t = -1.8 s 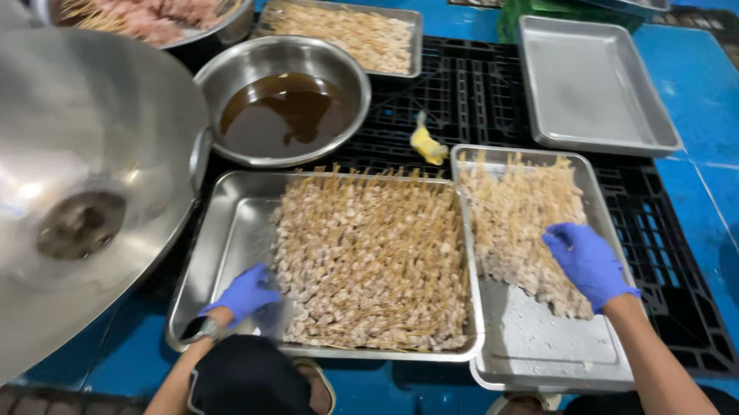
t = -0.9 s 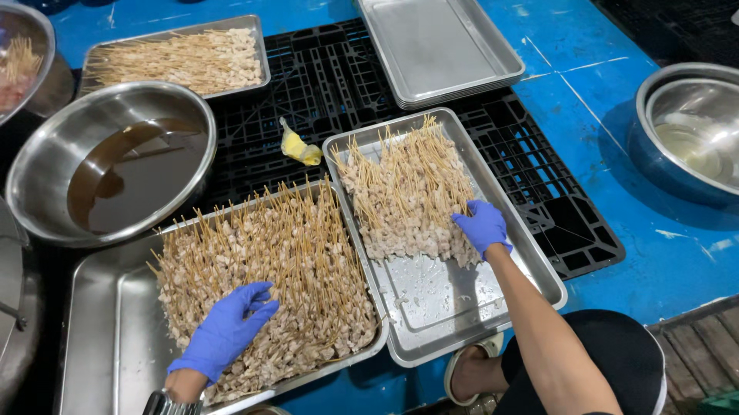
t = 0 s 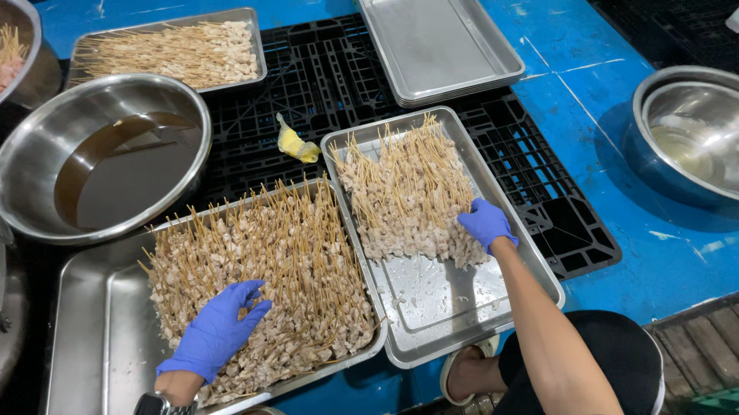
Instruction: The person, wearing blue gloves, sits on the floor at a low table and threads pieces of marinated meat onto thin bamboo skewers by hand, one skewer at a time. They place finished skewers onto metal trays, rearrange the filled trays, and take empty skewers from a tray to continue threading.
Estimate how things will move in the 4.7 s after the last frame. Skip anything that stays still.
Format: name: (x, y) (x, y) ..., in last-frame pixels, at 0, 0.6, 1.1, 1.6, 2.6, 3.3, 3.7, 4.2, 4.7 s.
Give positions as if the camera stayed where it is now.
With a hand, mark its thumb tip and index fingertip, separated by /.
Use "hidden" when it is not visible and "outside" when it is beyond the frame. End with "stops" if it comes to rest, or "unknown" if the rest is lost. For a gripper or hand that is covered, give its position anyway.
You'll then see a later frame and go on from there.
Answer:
bunch of pale meat skewers: (466, 244) (473, 258) (471, 277) (461, 267) (457, 237) (452, 233) (450, 228) (451, 228) (459, 237)
left hand: (267, 306)/(259, 285) (266, 321)/(257, 299) (293, 328)/(290, 298) (459, 273)/(443, 258) (441, 247)/(414, 228) (450, 249)/(429, 222) (451, 248)/(438, 224) (454, 241)/(440, 221) (457, 245)/(448, 223)
right hand: (461, 217)/(470, 212) (472, 241)/(486, 225) (474, 260)/(468, 255) (477, 263)/(467, 250) (498, 229)/(498, 220) (463, 240)/(462, 231) (460, 238)/(458, 221) (462, 234)/(463, 224) (473, 231)/(457, 220)

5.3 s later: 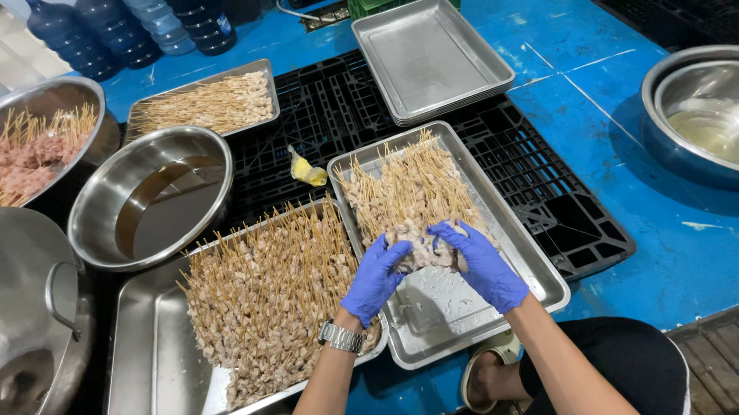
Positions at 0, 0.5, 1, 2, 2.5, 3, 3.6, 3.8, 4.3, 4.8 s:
bunch of pale meat skewers: (423, 247) (425, 243) (430, 246) (433, 249) (433, 251) (438, 250) (444, 259) (436, 260) (435, 262) (434, 267)
left hand: (407, 246)/(409, 231) (426, 256)/(410, 231) (431, 256)/(424, 233) (422, 251)/(421, 237) (419, 248)/(406, 240) (416, 239)/(408, 238) (415, 247)/(426, 246) (421, 254)/(417, 240) (423, 259)/(413, 240) (432, 266)/(419, 251)
right hand: (441, 233)/(433, 231) (427, 243)/(430, 240) (437, 242)/(434, 243) (433, 243)/(429, 239) (429, 244)/(432, 229) (440, 237)/(443, 221) (440, 242)/(433, 235) (433, 247)/(427, 235) (438, 238)/(435, 240) (432, 246)/(431, 245)

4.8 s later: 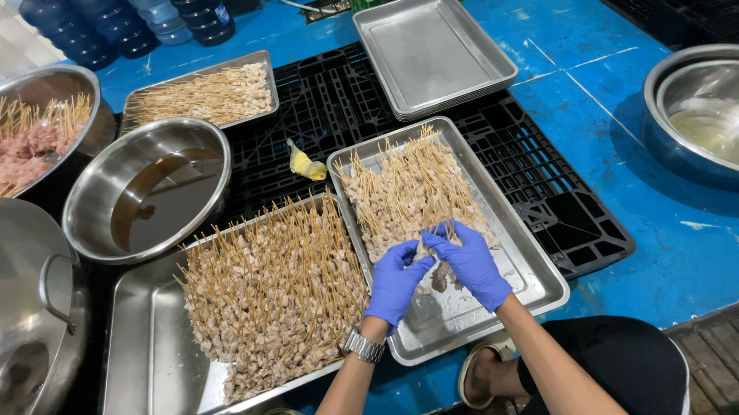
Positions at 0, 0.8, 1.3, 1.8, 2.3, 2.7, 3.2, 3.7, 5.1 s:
bunch of pale meat skewers: (434, 261) (438, 263) (435, 259) (434, 262) (437, 270) (437, 270) (442, 272) (455, 271) (443, 289)
left hand: (432, 259)/(419, 244) (421, 254)/(420, 246) (406, 241)/(400, 234) (411, 255)/(405, 237) (419, 253)/(418, 246) (409, 245)/(412, 238) (433, 262)/(419, 251) (460, 289)/(424, 263) (461, 307)/(427, 266)
right hand: (432, 239)/(431, 238) (433, 235)/(432, 238) (435, 241)/(430, 239) (440, 232)/(432, 239) (427, 245)/(425, 239) (434, 236)/(428, 233) (448, 238)/(438, 236) (464, 248)/(474, 250) (440, 283)/(440, 273)

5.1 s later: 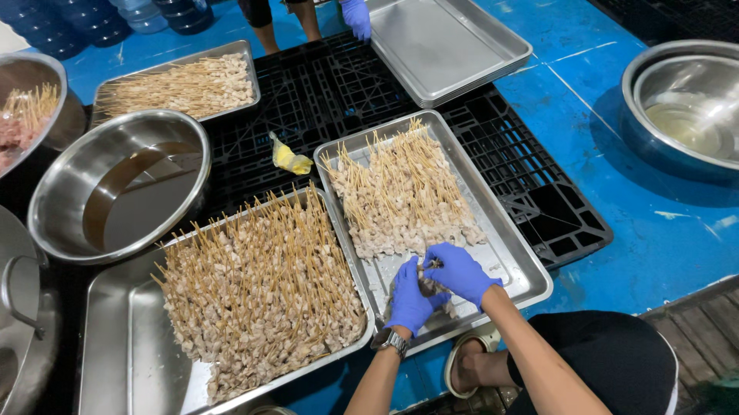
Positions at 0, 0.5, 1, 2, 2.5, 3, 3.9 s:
bunch of pale meat skewers: (432, 280) (425, 277) (428, 264) (421, 278) (429, 278) (413, 270) (128, 390)
left hand: (449, 297)/(415, 257) (447, 300)/(424, 296) (446, 287)/(429, 282) (423, 288)/(415, 278) (429, 279)/(420, 275) (422, 297)/(415, 286) (140, 401)/(111, 385)
right hand: (428, 274)/(429, 264) (425, 256)/(426, 250) (431, 242)/(432, 239) (421, 264)/(417, 257) (422, 268)/(422, 262) (419, 255)/(422, 250) (96, 386)/(99, 378)

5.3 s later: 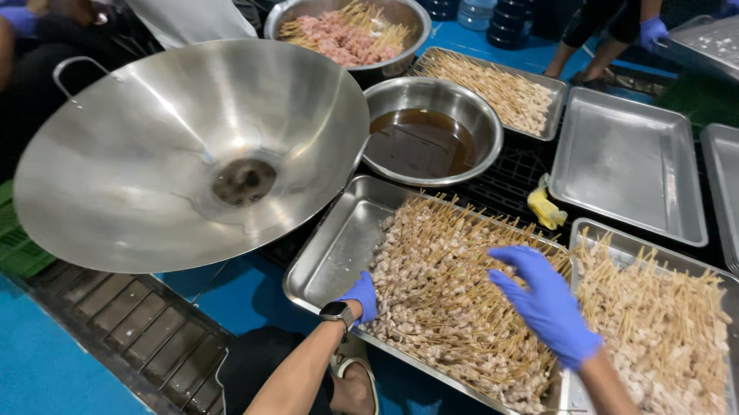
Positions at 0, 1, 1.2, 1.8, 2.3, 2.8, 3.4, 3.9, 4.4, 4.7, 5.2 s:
bunch of pale meat skewers: hidden (602, 347) (602, 347) (602, 347) (600, 340) (600, 346) (628, 367) outside (620, 378) (617, 371) (641, 376)
left hand: (374, 307)/(361, 266) outside outside outside (551, 385)/(553, 371) (550, 388)/(551, 372) (552, 386)/(553, 372) outside (617, 403)/(597, 362) (622, 399)/(610, 364) (614, 346)/(625, 346)
right hand: (488, 276)/(488, 255) (681, 377)/(713, 372) (651, 364)/(686, 352) (618, 332)/(638, 320) (582, 299)/(604, 302) (589, 303)/(601, 308) (636, 346)/(628, 349) (737, 405)/(710, 400) outside/(639, 388) outside/(629, 384) (657, 402)/(642, 368)

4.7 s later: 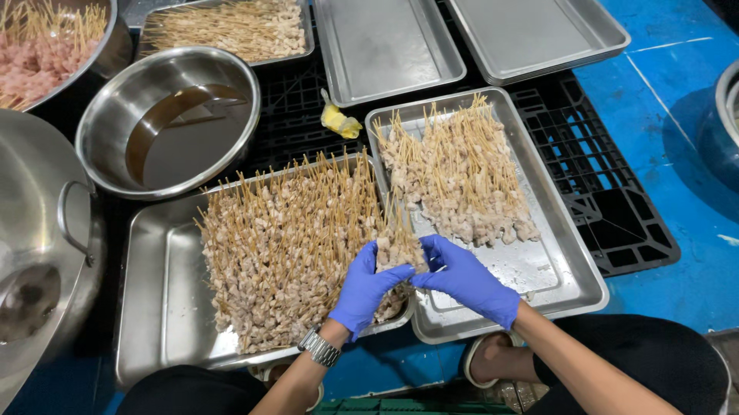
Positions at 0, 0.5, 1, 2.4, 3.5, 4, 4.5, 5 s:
bunch of pale meat skewers: (400, 247) (410, 241) (399, 227) (405, 248) (399, 240) (400, 240) (382, 260) (391, 254)
single pale meat skewer: hidden hidden hidden (450, 237) (438, 249) (444, 247) (454, 277) (442, 279)
left hand: (407, 269)/(397, 243) (373, 236)/(394, 223) (395, 247)/(401, 237) (406, 261)/(410, 244) (403, 256)/(402, 232) (407, 256)/(405, 239) (371, 240)/(392, 232) (390, 256)/(395, 240)
right hand: (415, 281)/(415, 249) (427, 254)/(417, 229) (416, 257)/(409, 234) (425, 249)/(427, 248) (411, 265)/(415, 249) (415, 259)/(421, 242) (439, 263)/(444, 261) (430, 243)/(430, 233)

